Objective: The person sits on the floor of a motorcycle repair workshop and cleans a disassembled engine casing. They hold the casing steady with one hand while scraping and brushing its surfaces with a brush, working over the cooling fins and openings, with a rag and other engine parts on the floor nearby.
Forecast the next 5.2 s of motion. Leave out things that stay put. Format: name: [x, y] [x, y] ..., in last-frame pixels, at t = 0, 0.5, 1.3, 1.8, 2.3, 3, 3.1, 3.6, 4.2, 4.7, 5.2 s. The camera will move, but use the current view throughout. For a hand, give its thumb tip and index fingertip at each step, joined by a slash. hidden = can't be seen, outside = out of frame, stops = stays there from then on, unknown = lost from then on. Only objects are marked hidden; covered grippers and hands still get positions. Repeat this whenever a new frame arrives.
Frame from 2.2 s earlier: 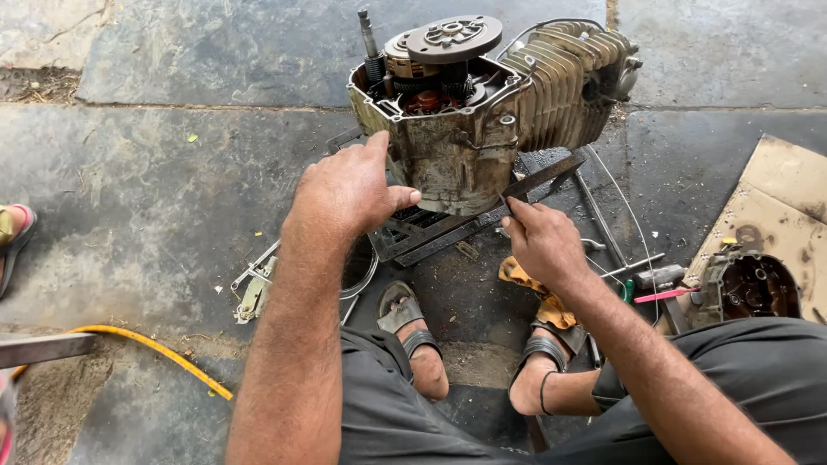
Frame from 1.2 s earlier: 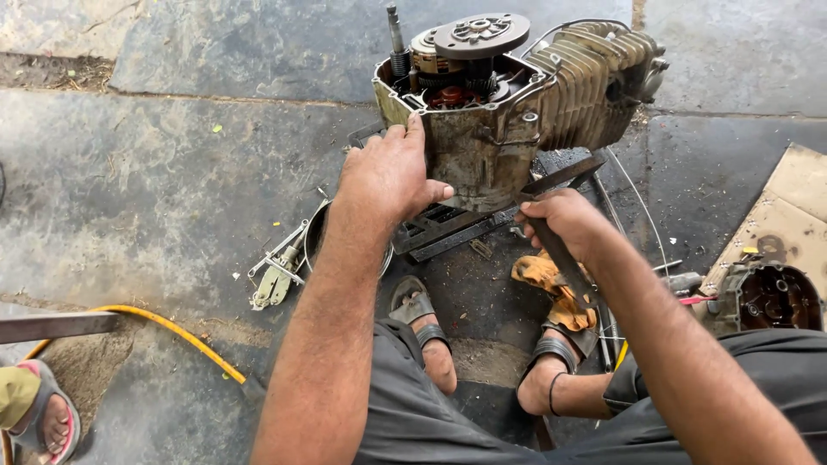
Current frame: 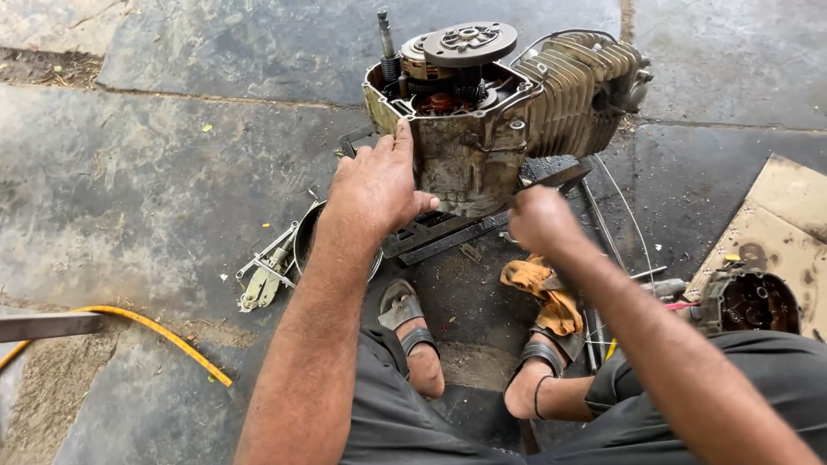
flat metal scraper blade: [563, 276] hidden hidden [505, 191] [592, 192] [593, 253] [594, 248] [603, 226] [589, 223] [531, 184] [531, 183]
right hand: [515, 217]/[513, 220] [510, 218]/[510, 222] [528, 198]/[536, 204] [523, 195]/[523, 206] [525, 194]/[520, 199] [503, 201]/[492, 201] [506, 204]/[494, 203] [530, 228]/[524, 228] [560, 216]/[549, 189] [542, 204]/[529, 192] [555, 191]/[537, 181]

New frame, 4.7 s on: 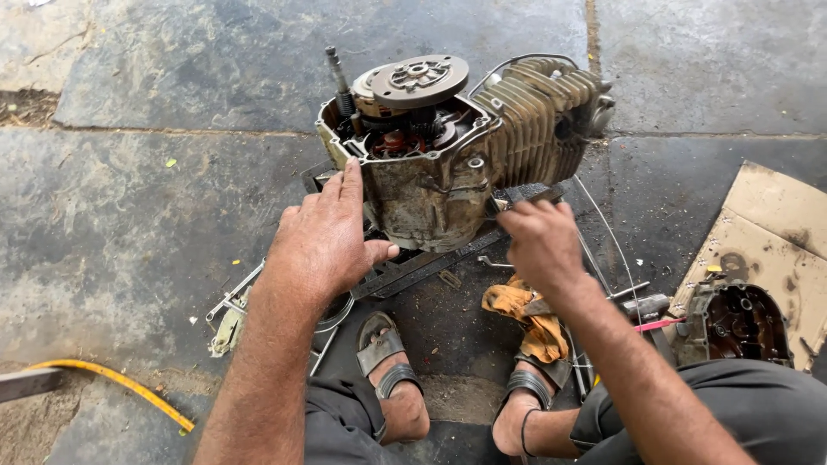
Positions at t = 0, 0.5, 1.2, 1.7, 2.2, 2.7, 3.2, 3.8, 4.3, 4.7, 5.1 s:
flat metal scraper blade: [504, 207] [504, 204] [500, 202] [570, 210] [570, 218] [582, 219] [578, 228] [495, 232] [533, 251] [539, 280] [559, 272]
left hand: [395, 256]/[344, 162] [392, 254]/[347, 159] [392, 250]/[344, 156] [394, 251]/[347, 159] [396, 251]/[348, 159] [397, 251]/[352, 161] [398, 252]/[354, 162] [401, 249]/[354, 159] [402, 252]/[355, 160] [401, 256]/[354, 157] [399, 266]/[368, 162]
right hand: [517, 226]/[502, 215] [530, 212]/[510, 202] [509, 226]/[485, 223] [496, 213]/[503, 215] [502, 215]/[504, 222] [517, 201]/[520, 207] [510, 208]/[517, 217] [503, 246]/[498, 229] [522, 226]/[518, 227] [504, 244]/[498, 242] [535, 222]/[529, 219]

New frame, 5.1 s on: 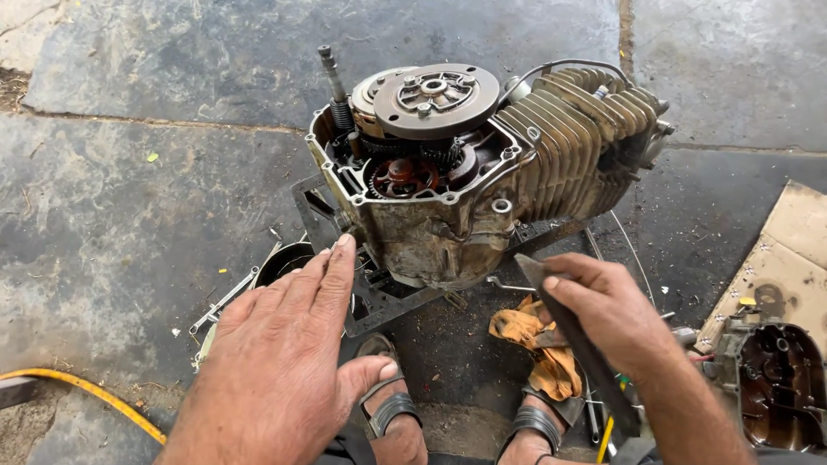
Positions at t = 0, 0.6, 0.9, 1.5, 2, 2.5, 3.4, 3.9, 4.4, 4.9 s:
flat metal scraper blade: [578, 342] [513, 326] [563, 343] [566, 246] [551, 240] [556, 232] [615, 331] [566, 316] [628, 328] [568, 281]
left hand: [383, 369]/[339, 234] [401, 332]/[357, 235] [404, 283]/[357, 226] [417, 285]/[371, 214] [413, 277]/[354, 203] [410, 285]/[351, 212] [435, 304]/[388, 225] [440, 310]/[401, 232] [443, 304]/[407, 216] [443, 309]/[405, 202]
right hand: [548, 281]/[539, 271] [543, 326]/[514, 265] [553, 323]/[556, 259] [565, 259]/[564, 259] [553, 262]/[555, 271] [558, 247]/[556, 263] [591, 324]/[607, 272] [599, 334]/[592, 269] [593, 285]/[605, 264] [540, 235]/[535, 227]

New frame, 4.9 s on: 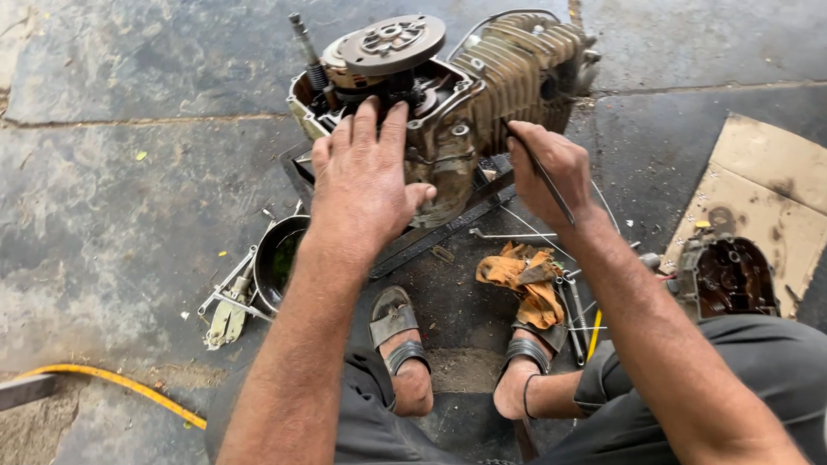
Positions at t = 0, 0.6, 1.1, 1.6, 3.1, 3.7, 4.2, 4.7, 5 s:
flat metal scraper blade: [540, 174] [530, 213] [532, 204] [520, 208] [555, 205] [558, 207] [541, 164] [557, 154] [557, 157]
left hand: [434, 198]/[397, 103] [436, 198]/[400, 102] [433, 201]/[400, 102] [434, 202]/[399, 103] [434, 211]/[396, 107] [439, 216]/[402, 109] stops
right hand: [514, 135]/[510, 130] [522, 182]/[518, 187] [513, 172]/[507, 179] [510, 174]/[502, 167] [522, 162]/[517, 155] [525, 157]/[519, 152] [516, 113]/[511, 113] [519, 122]/[513, 131] [519, 125]/[514, 137]

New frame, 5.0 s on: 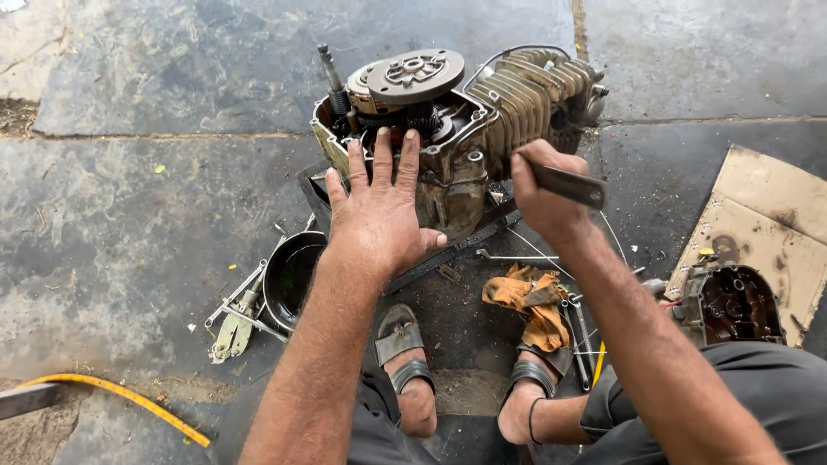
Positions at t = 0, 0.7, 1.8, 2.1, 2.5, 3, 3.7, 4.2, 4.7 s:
flat metal scraper blade: [558, 182] [513, 378] [482, 351] stops
pink toothbrush: [669, 304] [669, 304] [612, 297] [585, 297] [652, 182] [628, 147] [631, 125] [634, 161] [608, 142]
right hand: [522, 150]/[517, 161] [487, 352]/[516, 351] [568, 297]/[557, 286] [532, 293]/[527, 282] [581, 191]/[590, 171] [614, 151]/[610, 150] [611, 150]/[603, 147] [644, 156]/[649, 147] [629, 161]/[625, 153]

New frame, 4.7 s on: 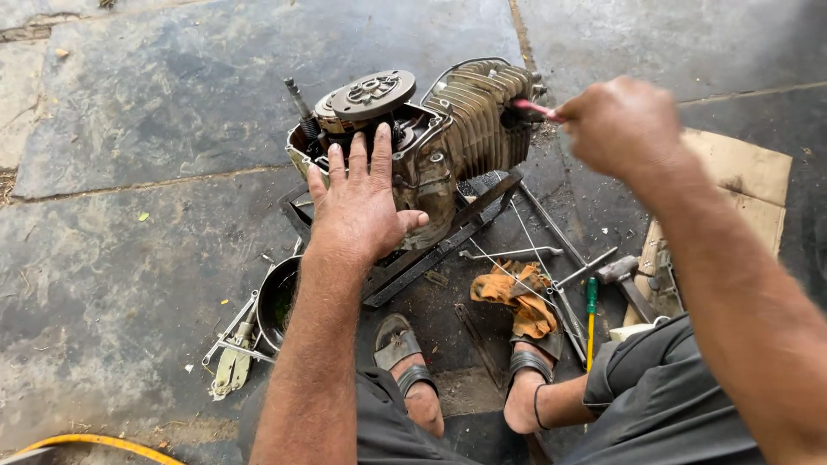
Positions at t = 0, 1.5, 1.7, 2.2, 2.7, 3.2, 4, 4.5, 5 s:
pink toothbrush: [543, 112] [570, 130] [571, 119] [563, 96] [552, 127] [592, 113] [653, 169] [675, 147] [583, 108]
long thin metal wire: [530, 240] [530, 240] [530, 240] [530, 240] [530, 240] [530, 240] [530, 240] [543, 201] [552, 173]
left hand: [428, 216]/[381, 122] [429, 227]/[387, 132] [430, 226]/[387, 133] [435, 220]/[390, 124] [433, 222]/[388, 128] [435, 228]/[395, 135] [443, 222]/[407, 123] [503, 180]/[491, 203] [461, 163]/[457, 174]
right hand: [581, 137]/[578, 132] [532, 158]/[523, 148] [569, 138]/[559, 134] [574, 110]/[569, 108] [570, 139]/[544, 133] [571, 142]/[554, 134] [558, 199]/[544, 181] [552, 194]/[531, 205] [563, 210]/[563, 202]

